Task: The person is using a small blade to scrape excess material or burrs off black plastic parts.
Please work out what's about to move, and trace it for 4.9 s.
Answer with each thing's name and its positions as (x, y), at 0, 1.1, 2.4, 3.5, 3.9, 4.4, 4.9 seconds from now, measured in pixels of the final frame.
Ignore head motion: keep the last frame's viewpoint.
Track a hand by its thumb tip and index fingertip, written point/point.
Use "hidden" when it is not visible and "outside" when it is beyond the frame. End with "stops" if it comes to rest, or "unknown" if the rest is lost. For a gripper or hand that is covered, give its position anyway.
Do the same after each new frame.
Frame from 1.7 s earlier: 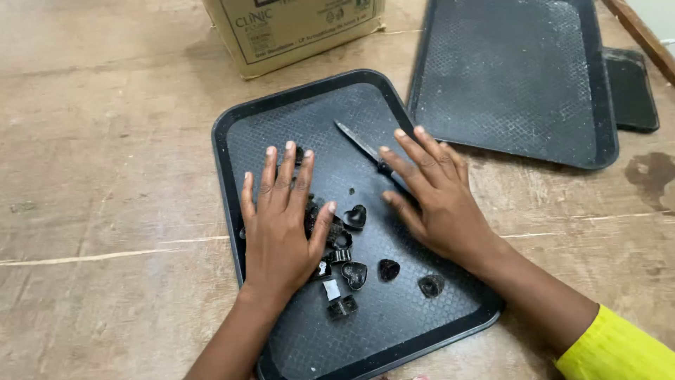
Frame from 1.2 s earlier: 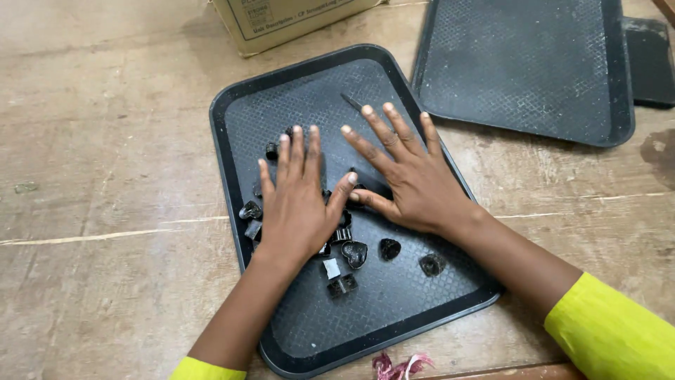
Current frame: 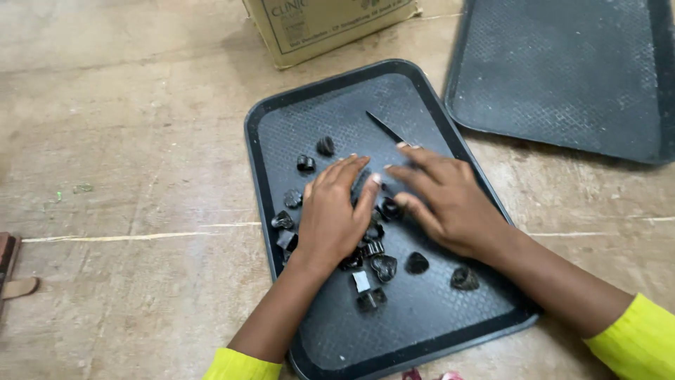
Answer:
knife with blue handle: (409, 150) (422, 171) (376, 192) (436, 185) (440, 202) (467, 188) (466, 190)
small black molded piece: hidden hidden hidden (332, 148) (340, 165) (354, 170) (357, 175)
pile of black molded pieces: (337, 222) (343, 224) (332, 163) (336, 141) stops
left hand: (373, 181)/(364, 158) (357, 163)/(359, 142) (276, 148)/(279, 133) (346, 151)/(338, 132) (332, 163)/(337, 155) (341, 164)/(356, 160) (348, 167)/(363, 161)
right hand: (401, 205)/(390, 169) (419, 177)/(424, 162) (377, 210)/(372, 197) (426, 186)/(418, 180) (425, 201)/(406, 204) (437, 203)/(403, 167) (443, 204)/(397, 175)

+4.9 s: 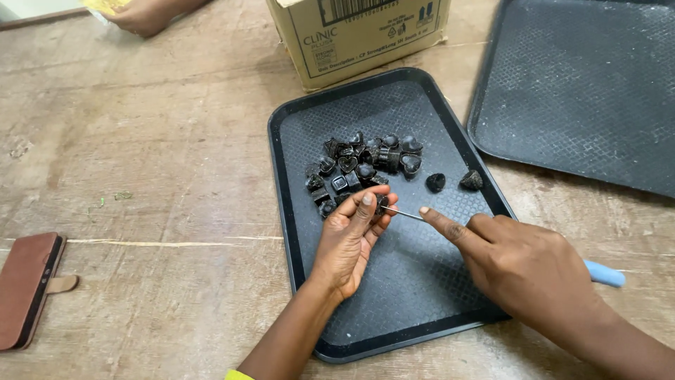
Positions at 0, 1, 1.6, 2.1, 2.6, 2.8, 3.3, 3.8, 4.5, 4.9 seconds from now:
knife with blue handle: (496, 241) (494, 249) (506, 263) (488, 263) (491, 268) (491, 297) (516, 259) (499, 298) (487, 272) (492, 286)
small black molded piece: (380, 204) (393, 204) (404, 218) (403, 211) (402, 217) (401, 214) (403, 217) (406, 218) (401, 216) (402, 208)
left hand: (371, 197)/(387, 190) (383, 200)/(400, 178) (397, 214)/(407, 209) (398, 213)/(410, 187) (401, 220)/(410, 213) (401, 219)/(411, 206) (396, 217)/(405, 210) (402, 224)/(410, 208) (402, 223)/(406, 208) (399, 218)/(405, 198)
right hand: (469, 241)/(422, 209) (448, 243)/(435, 222) (447, 247)/(442, 233) (445, 246)/(436, 246) (446, 248)/(437, 237) (439, 248)/(431, 267) (449, 246)/(444, 230) (442, 246)/(435, 266) (441, 251)/(438, 244) (441, 243)/(434, 259)

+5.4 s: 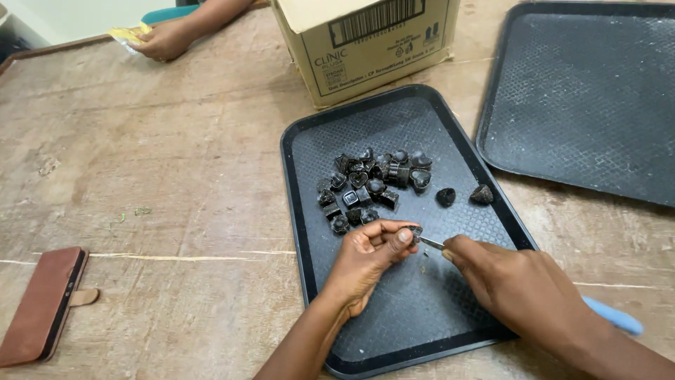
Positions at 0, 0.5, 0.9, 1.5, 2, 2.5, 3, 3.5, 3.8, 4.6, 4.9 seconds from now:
knife with blue handle: (524, 281) (509, 311) (532, 278) (502, 316) (537, 281) (511, 318) (538, 276) (542, 277) (516, 294) (542, 285) (511, 311)
left hand: (409, 236)/(414, 231) (409, 241)/(419, 220) (405, 235)/(410, 226) (407, 235)/(412, 220) (411, 239)/(416, 232) (413, 241)/(420, 224) (402, 229)/(414, 212) (410, 237)/(420, 224) (417, 248)/(421, 231) (418, 246)/(420, 233) (417, 235)/(422, 222)
right hand: (453, 264)/(453, 248) (453, 258)/(448, 279) (459, 271)/(457, 256) (449, 261)/(442, 286) (460, 269)/(453, 249) (447, 257)/(446, 286) (457, 261)/(464, 245) (464, 265)/(465, 251) (454, 266)/(452, 263) (465, 272)/(464, 260) (447, 259)/(450, 278)

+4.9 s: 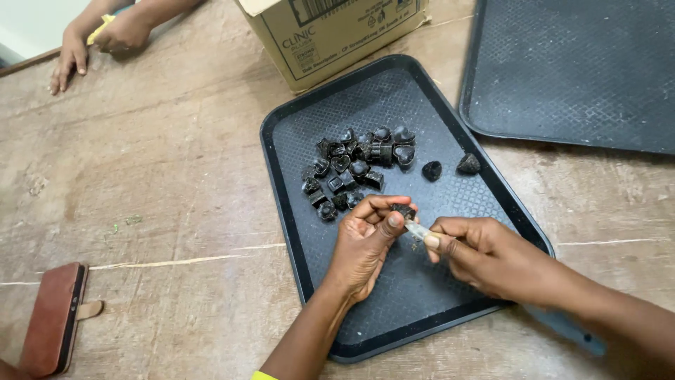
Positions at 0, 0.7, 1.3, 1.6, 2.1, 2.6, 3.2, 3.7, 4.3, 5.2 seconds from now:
knife with blue handle: (501, 285) (538, 249) (499, 290) (494, 260) (503, 268) (487, 289) (520, 241) (527, 247) (526, 233) (504, 273)
small black molded piece: (402, 213) (401, 216) (397, 213) (399, 211) (400, 222) (392, 211) (389, 213) (399, 227) (392, 233) (394, 235)
left hand: (399, 217)/(405, 203) (403, 221)/(405, 214) (397, 222)/(401, 208) (397, 221)/(402, 198) (395, 217)/(404, 214) (386, 217)/(392, 200) (379, 211)/(392, 199) (398, 221)/(408, 222) (385, 219)/(401, 237) (390, 228)/(404, 227)
right hand: (432, 238)/(438, 257) (447, 243)/(455, 229) (427, 235)/(435, 266) (433, 237)/(435, 251) (428, 244)/(430, 235) (423, 234)/(429, 266) (447, 235)/(449, 220) (453, 244)/(449, 233) (460, 251)/(444, 236) (427, 257)/(430, 250)

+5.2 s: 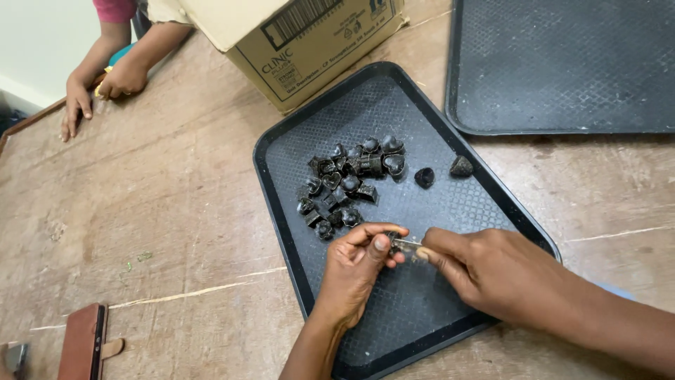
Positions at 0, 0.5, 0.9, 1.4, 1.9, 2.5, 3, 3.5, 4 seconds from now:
knife with blue handle: (512, 269) (507, 313) (498, 285) (510, 244) (530, 246) (522, 276) (504, 329) (530, 254) (515, 268)
small black molded piece: (391, 242) (389, 237) (391, 234) (382, 232) (387, 242) (392, 256) (387, 253) (398, 236) (398, 238)
left hand: (385, 237)/(402, 231) (390, 247)/(394, 227) (389, 241)/(396, 218) (363, 223)/(389, 219) (368, 219)/(394, 243) (376, 228)/(400, 256) (371, 235)/(389, 257) (386, 230)/(402, 252) (390, 232)/(401, 232)
right hand: (429, 261)/(432, 253) (416, 256)/(433, 290) (427, 260)/(438, 278) (447, 252)/(427, 229) (446, 255)/(417, 233) (438, 271)/(418, 260) (411, 270)/(408, 294) (445, 257)/(425, 234) (438, 257)/(415, 241)

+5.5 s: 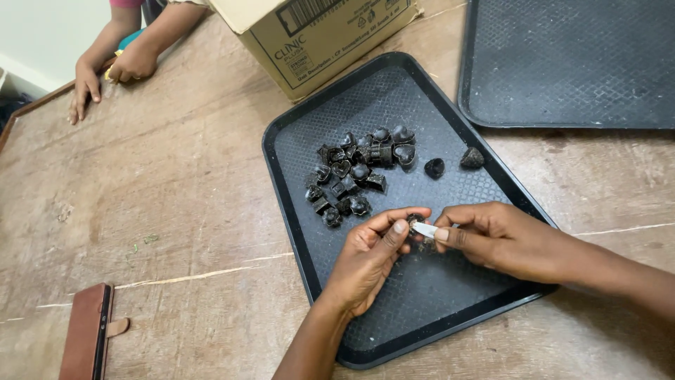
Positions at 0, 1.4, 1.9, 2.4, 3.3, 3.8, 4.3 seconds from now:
knife with blue handle: (501, 255) (494, 225) (489, 231) (490, 228) (514, 220) (525, 286) (542, 302)
small black molded piece: (416, 224) (430, 238) (435, 241) (430, 242) (406, 219) (399, 219) (408, 226)
left hand: (407, 225)/(425, 217) (419, 234)/(426, 222) (425, 238)/(433, 229) (423, 238)/(430, 232) (403, 226)/(404, 198) (403, 229)/(398, 212) (410, 240)/(404, 215)
right hand: (439, 236)/(442, 252) (428, 268)/(399, 215) (428, 269)/(397, 220) (431, 263)/(403, 225) (447, 219)/(450, 207) (448, 248)/(418, 209) (447, 258)/(424, 230)

